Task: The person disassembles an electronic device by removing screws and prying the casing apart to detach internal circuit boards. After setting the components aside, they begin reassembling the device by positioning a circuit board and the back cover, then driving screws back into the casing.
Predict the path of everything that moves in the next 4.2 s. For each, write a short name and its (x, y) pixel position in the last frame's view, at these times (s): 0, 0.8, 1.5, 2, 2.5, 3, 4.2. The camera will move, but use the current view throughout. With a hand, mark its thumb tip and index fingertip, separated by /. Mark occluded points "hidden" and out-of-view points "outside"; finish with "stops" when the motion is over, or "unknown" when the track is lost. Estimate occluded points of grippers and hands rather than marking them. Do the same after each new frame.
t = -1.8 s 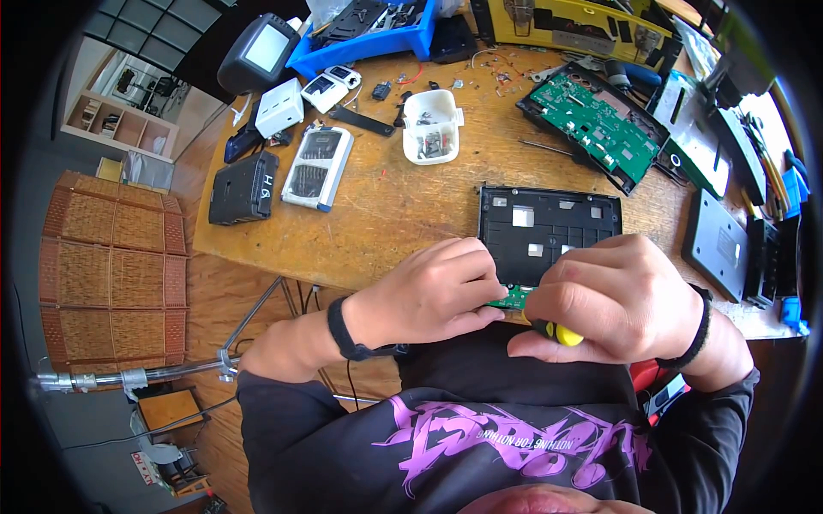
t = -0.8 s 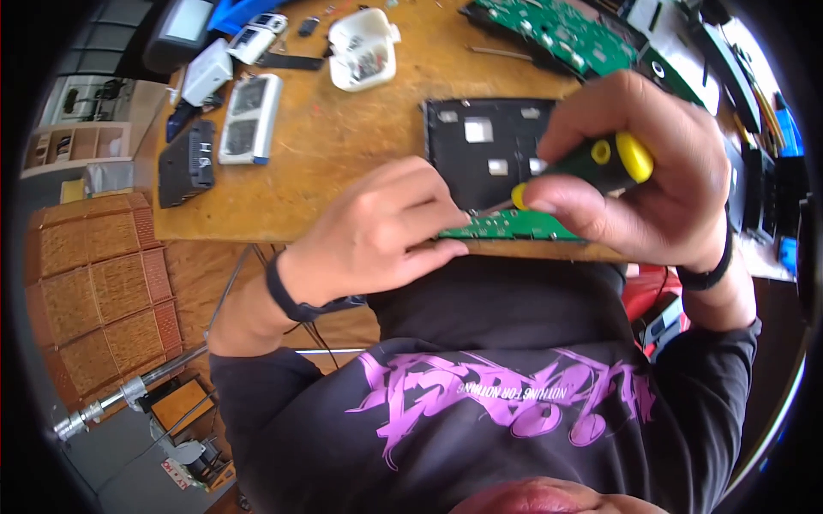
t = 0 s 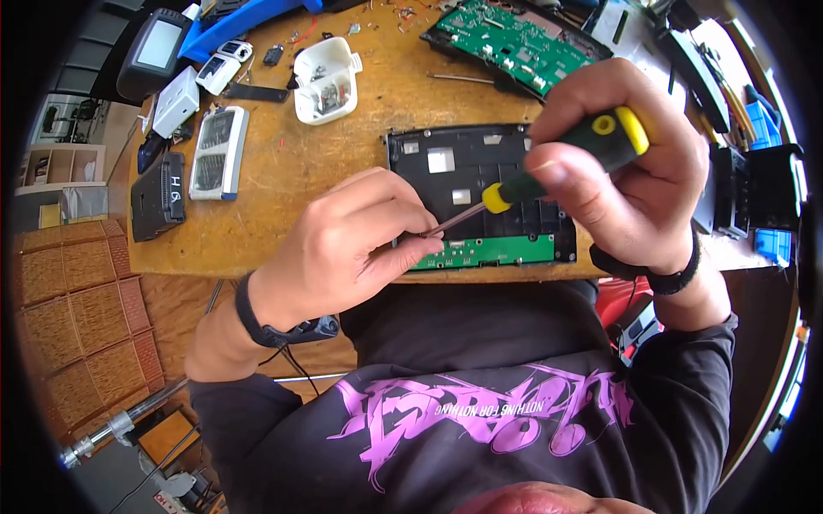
green and yellow screwdriver: (530, 182) (642, 49) (625, 55) (621, 49) (624, 59) (626, 67) (623, 65)
small metal screw: (423, 235) (325, 52) (319, 72) (328, 78) stops
left hand: (427, 249)/(422, 227) (316, 50)/(312, 48) (321, 77)/(308, 62) (326, 86)/(308, 71) (329, 85)/(319, 65) (326, 88)/(314, 69) (326, 86)/(310, 74)
right hand: (536, 168)/(554, 121) (690, 42)/(673, 33) (672, 43)/(668, 51) (663, 40)/(664, 49) (670, 46)/(667, 57) (674, 62)/(666, 61) (668, 56)/(660, 56)

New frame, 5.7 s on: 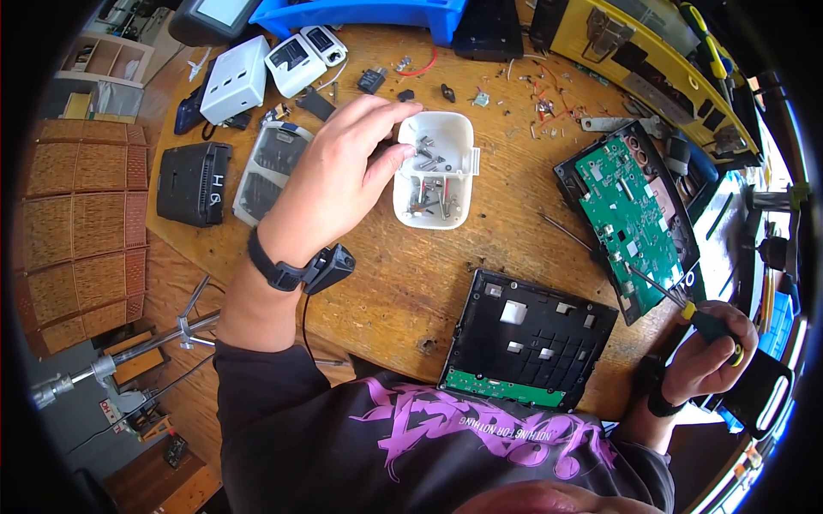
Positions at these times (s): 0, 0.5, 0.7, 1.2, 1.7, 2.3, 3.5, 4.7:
white plastic screw box: (433, 171) (458, 219) stops
left hand: (407, 150)/(420, 108) (436, 188)/(455, 150) (432, 186)/(449, 166) (434, 200)/(459, 191) (436, 197)/(461, 178) (422, 200)/(435, 184) (431, 195)/(438, 182) (424, 241)/(444, 231)
right hand: (726, 353)/(732, 314) (730, 359)/(734, 313) (731, 359)/(735, 313) (731, 366)/(735, 315) (728, 377)/(735, 320) (732, 364)/(737, 314) (732, 368)/(737, 319) (732, 371)/(735, 319)

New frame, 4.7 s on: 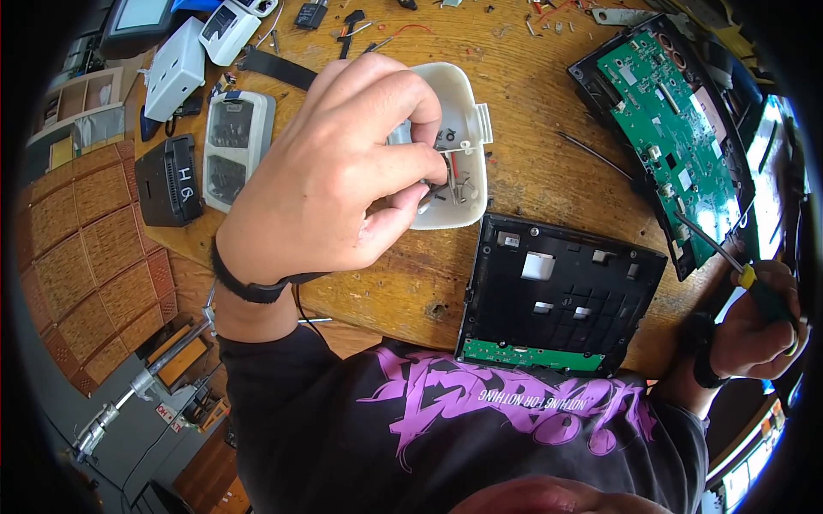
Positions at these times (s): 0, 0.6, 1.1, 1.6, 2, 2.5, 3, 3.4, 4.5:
green and yellow screwdriver: (748, 279) (748, 280) (747, 280) (746, 282) (745, 282) (743, 282) (741, 281) (743, 280) (566, 183)
white plastic screw box: (437, 148) (438, 147) (439, 147) (440, 149) (439, 145) (439, 136) (434, 132) (440, 125) (450, 146)
left hand: (404, 190)/(424, 173) (399, 180)/(431, 162) (379, 184)/(423, 165) (380, 182)/(427, 164) (394, 180)/(430, 162) (397, 168)/(423, 145) (400, 163)/(425, 144) (407, 148)/(422, 135) (428, 145)/(435, 127)
right hand: (784, 353)/(793, 287) (787, 348)/(785, 288) (786, 349)/(783, 285) (785, 349)/(783, 290) (785, 350)/(780, 284) (787, 340)/(763, 274) (785, 343)/(765, 275) (787, 333)/(784, 279) (607, 233)/(656, 164)

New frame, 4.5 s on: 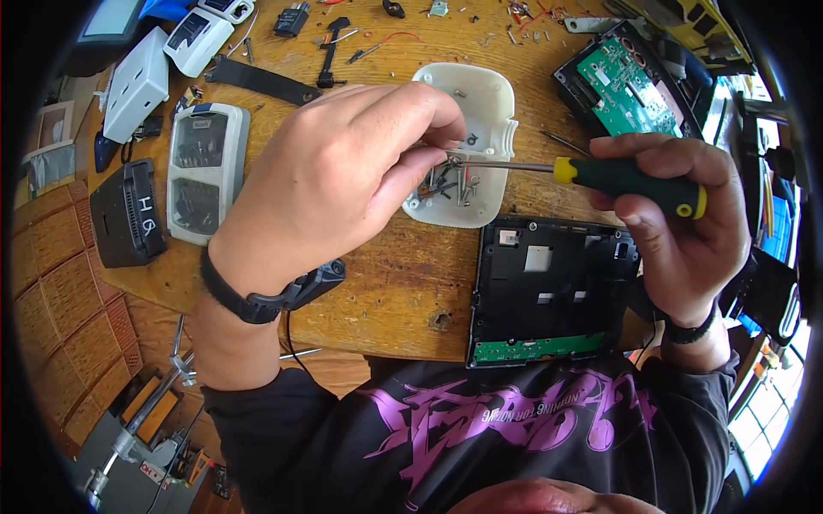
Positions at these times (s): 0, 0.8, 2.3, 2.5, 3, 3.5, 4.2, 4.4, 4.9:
green and yellow screwdriver: (579, 172) (561, 172) (545, 208) (529, 204) (531, 209) (629, 219) (613, 332) (600, 345) (597, 341)
white plastic screw box: (459, 148) (457, 148) (455, 148) (455, 147) (454, 150) (459, 159) (468, 310) stops
small metal screw: hidden hidden hidden hidden (418, 193) (478, 210) (519, 348) (510, 365) (513, 360)
left hand: (432, 149)/(447, 129) (433, 151)/(445, 132) (426, 143)/(435, 127) (426, 140)/(433, 128) (426, 144)/(437, 131) (427, 150)/(441, 140) (471, 395)/(493, 396) (474, 378)/(496, 378) (480, 367)/(494, 369)
right hand: (621, 210)/(650, 149) (593, 205)/(622, 156) (577, 266)/(617, 192) (556, 267)/(595, 197) (551, 276)/(593, 208) (688, 254)/(698, 190) (658, 340)/(656, 305) (643, 351)/(643, 316) (639, 347)/(641, 314)

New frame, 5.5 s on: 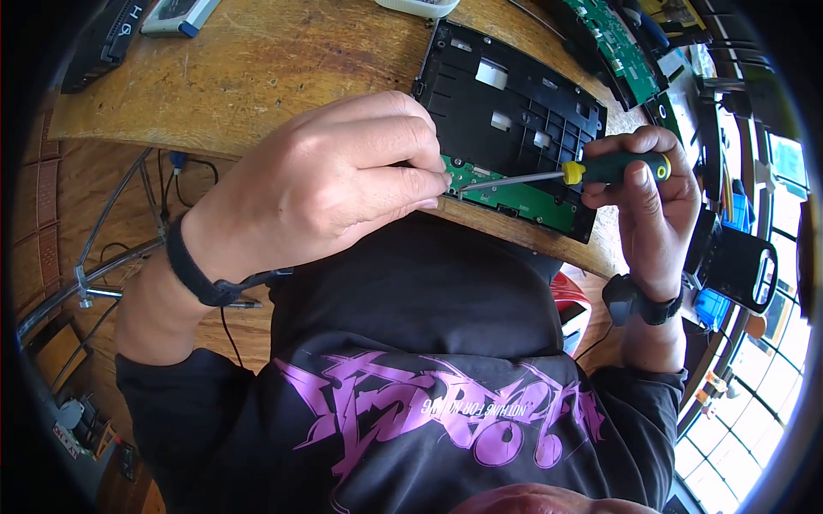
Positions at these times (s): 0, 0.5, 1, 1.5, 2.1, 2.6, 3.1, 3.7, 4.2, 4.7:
green and yellow screwdriver: (577, 172) (573, 173) (572, 184) (576, 198) (571, 201) (556, 186) (523, 196) (522, 174) (542, 192) (532, 181)
small metal screw: (459, 193) (455, 190) (460, 194) (458, 195) (449, 196) (440, 208) (419, 216) (410, 212) (427, 210) (421, 219)
right hand: (636, 168)/(626, 138) (629, 172)/(621, 142) (624, 186)/(621, 154) (618, 212)/(640, 176) (620, 218)/(645, 172) (630, 220)/(617, 162) (582, 231)/(599, 161) (578, 201)/(568, 140) (598, 195)/(618, 143) (585, 205)/(594, 137)

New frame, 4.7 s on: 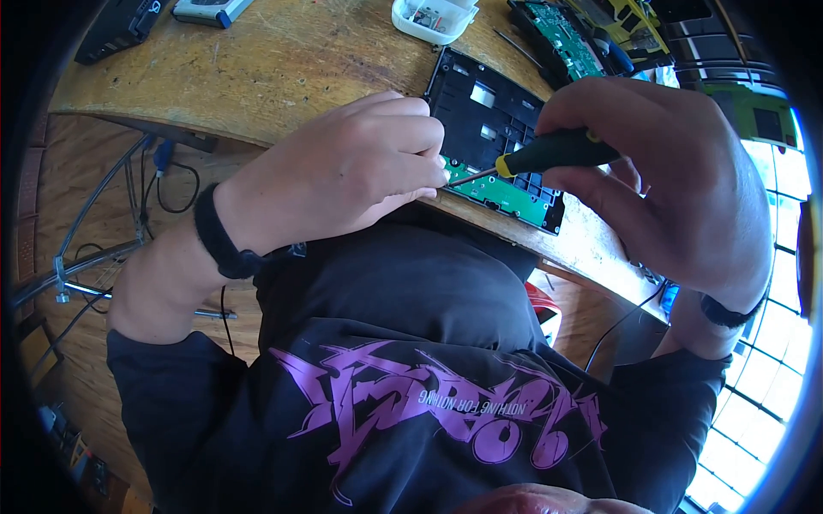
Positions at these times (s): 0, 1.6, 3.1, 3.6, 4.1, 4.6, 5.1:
green and yellow screwdriver: (525, 159) hidden (544, 165) (591, 190) (515, 250) (505, 248) (505, 254)
small metal screw: (445, 186) hidden (470, 187) hidden hidden hidden hidden
left hand: (421, 194)/(439, 178) (428, 189)/(437, 181) (427, 184)/(434, 175) (421, 184)/(451, 164) (413, 186)/(460, 161) (415, 185)/(487, 123) (420, 185)/(458, 161)

